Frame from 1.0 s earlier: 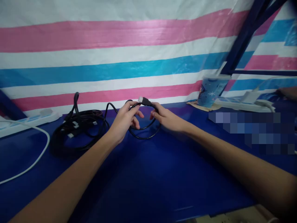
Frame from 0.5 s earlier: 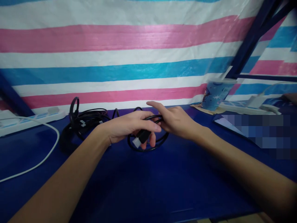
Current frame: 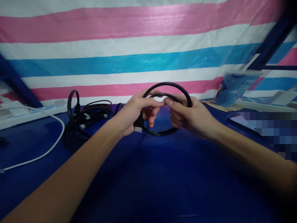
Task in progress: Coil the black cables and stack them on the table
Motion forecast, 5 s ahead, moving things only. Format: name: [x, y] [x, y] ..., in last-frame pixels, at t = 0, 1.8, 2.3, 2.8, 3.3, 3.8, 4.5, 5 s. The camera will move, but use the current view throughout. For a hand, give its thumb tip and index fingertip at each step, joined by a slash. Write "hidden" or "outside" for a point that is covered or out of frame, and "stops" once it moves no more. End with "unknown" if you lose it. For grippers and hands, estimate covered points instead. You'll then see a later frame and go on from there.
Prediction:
black HDMI cable: [166, 109] [164, 120] [165, 118] [171, 130] [172, 110] [164, 111] [161, 113] [147, 101]
left hand: [161, 102]/[163, 96] [166, 113]/[161, 113] [171, 109]/[161, 102] [187, 123]/[183, 110] [161, 99]/[168, 87] [159, 96]/[157, 98] [156, 98]/[150, 97] [131, 94]/[128, 96]
right hand: [164, 100]/[163, 105] [162, 108]/[175, 116] [165, 109]/[167, 112] [174, 119]/[172, 124] [174, 101]/[170, 99] [164, 106]/[165, 109] [171, 101]/[163, 105] [205, 79]/[147, 95]

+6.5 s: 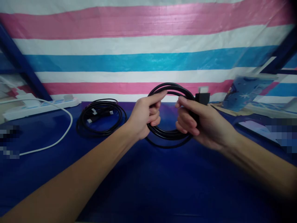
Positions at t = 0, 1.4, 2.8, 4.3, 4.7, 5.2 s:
black HDMI cable: [171, 114] [173, 116] [177, 105] [172, 125] [167, 117] [173, 109]
left hand: [168, 92]/[159, 106] [157, 85]/[158, 96] [181, 89]/[183, 119] [174, 146]/[169, 151] [162, 108]/[162, 115] [174, 120]/[180, 125]
right hand: [177, 97]/[178, 109] [174, 104]/[182, 113] [171, 104]/[174, 116] [174, 120]/[180, 127] [171, 116]/[179, 128] [176, 108]/[191, 122]

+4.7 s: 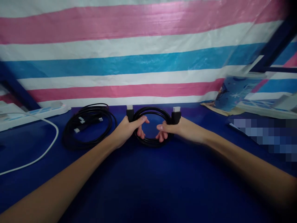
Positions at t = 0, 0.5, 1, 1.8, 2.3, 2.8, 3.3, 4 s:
black HDMI cable: [152, 126] [155, 125] [153, 127] [151, 127] [153, 126] [151, 127] [175, 105] [171, 117]
left hand: [147, 116]/[148, 123] [156, 132]/[162, 138] [145, 117]/[146, 117] [136, 130]/[140, 123] [153, 122]/[147, 130] [146, 119]/[138, 119] [143, 118]/[137, 112] [141, 129]/[144, 124]
right hand: [155, 126]/[164, 138] [159, 118]/[175, 132] [151, 135]/[168, 141] [153, 118]/[158, 125] [155, 118]/[156, 124] [154, 123]/[156, 122] [171, 104]/[175, 110] [167, 110]/[166, 106]

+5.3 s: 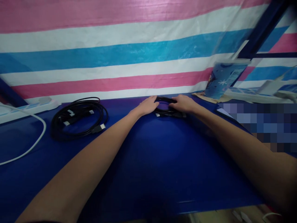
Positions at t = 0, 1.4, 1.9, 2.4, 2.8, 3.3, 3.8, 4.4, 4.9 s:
black HDMI cable: [167, 107] [161, 99] stops
black HDMI cable: [79, 121] [126, 133] [149, 129] [150, 121] [144, 122] [144, 122] [140, 115] [137, 112] [130, 101]
left hand: [159, 102]/[160, 98] [98, 42]/[114, 64] [126, 92]/[122, 106] [108, 73]/[123, 95] [133, 93]/[134, 107] [132, 93]/[113, 101] [126, 96]/[119, 94] [114, 87]/[98, 95] [104, 77]/[83, 87]
right hand: [168, 104]/[169, 106] [131, 116]/[126, 102] [145, 106]/[150, 111] [162, 76]/[149, 84] [140, 91]/[137, 86] [143, 91]/[148, 88] [145, 87]/[144, 98] [150, 87]/[149, 91] [108, 131]/[99, 122]

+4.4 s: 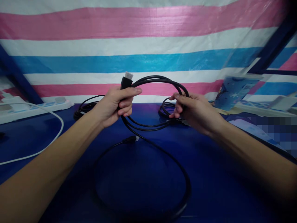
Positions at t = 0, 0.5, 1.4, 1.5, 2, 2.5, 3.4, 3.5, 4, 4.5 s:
black HDMI cable: [153, 118] [145, 107] [153, 112] [154, 115] [160, 111] [175, 119] [162, 76] [169, 84] [197, 86] [177, 109]
left hand: [143, 94]/[128, 100] [131, 84]/[114, 91] [156, 105]/[152, 106] [158, 103]/[146, 108] [152, 99]/[147, 106] [183, 125]/[168, 124] [135, 81]/[133, 100] [157, 90]/[148, 109] [178, 80]/[180, 85] unknown
right hand: [172, 95]/[170, 100] [154, 135]/[144, 126] [172, 96]/[185, 77] [167, 101]/[167, 89] [174, 95]/[175, 105] [188, 102]/[181, 103] [171, 97]/[168, 98] [179, 94]/[179, 91] [196, 88]/[196, 86] [185, 104]/[187, 104]

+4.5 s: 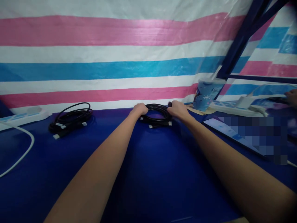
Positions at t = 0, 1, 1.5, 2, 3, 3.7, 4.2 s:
black HDMI cable: [73, 116] [73, 116] [57, 109] [74, 98] [123, 122] [128, 115] [126, 128]
right hand: [164, 108]/[167, 108] [152, 99]/[152, 86] [145, 102]/[142, 94] [119, 117]/[122, 92] [134, 103]/[131, 108] [142, 95]/[140, 97] [122, 128]/[118, 117]

